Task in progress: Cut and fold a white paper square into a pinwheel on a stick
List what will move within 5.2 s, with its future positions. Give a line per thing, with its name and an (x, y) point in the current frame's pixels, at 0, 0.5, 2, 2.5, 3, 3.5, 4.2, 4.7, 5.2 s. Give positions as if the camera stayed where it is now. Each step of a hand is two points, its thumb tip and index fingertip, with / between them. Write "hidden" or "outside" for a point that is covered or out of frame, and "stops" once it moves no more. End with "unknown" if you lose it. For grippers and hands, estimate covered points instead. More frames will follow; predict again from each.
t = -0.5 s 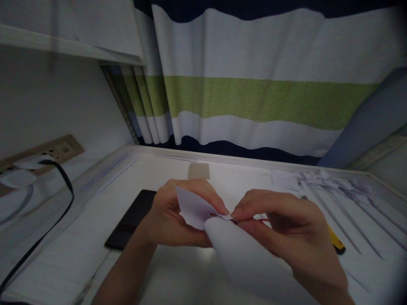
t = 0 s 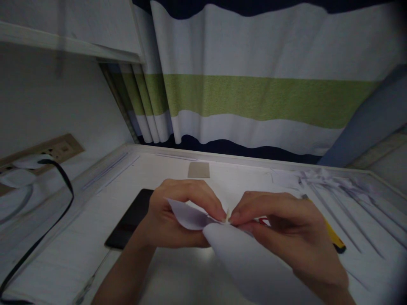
white paper pinwheel on a stick: (229, 233) (213, 185) (228, 141) (240, 149) (242, 151) (238, 148) (237, 147) (256, 145) (320, 173)
left hand: (221, 241)/(226, 222) (211, 187)/(203, 178) (218, 175)/(220, 182) (219, 179)/(221, 186) (223, 181)/(224, 187) (222, 180)/(225, 188) (227, 181)/(229, 188) (261, 169)/(264, 170) (305, 202)/(302, 197)
right hand: (241, 228)/(232, 224) (223, 201)/(215, 192) (250, 161)/(252, 145) (265, 154)/(258, 156) (242, 160)/(238, 167) (268, 154)/(264, 150) (233, 167)/(231, 175) (269, 206)/(265, 208) (325, 230)/(321, 227)

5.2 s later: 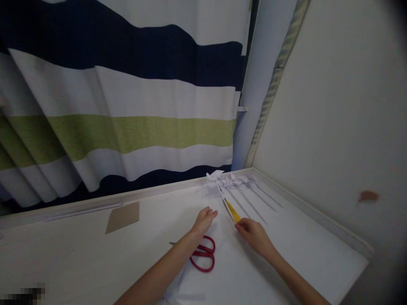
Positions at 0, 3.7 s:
white paper pinwheel on a stick: (219, 185) (191, 189)
left hand: (218, 211)/(218, 207) (155, 275)/(161, 254)
right hand: (235, 227)/(235, 225) outside

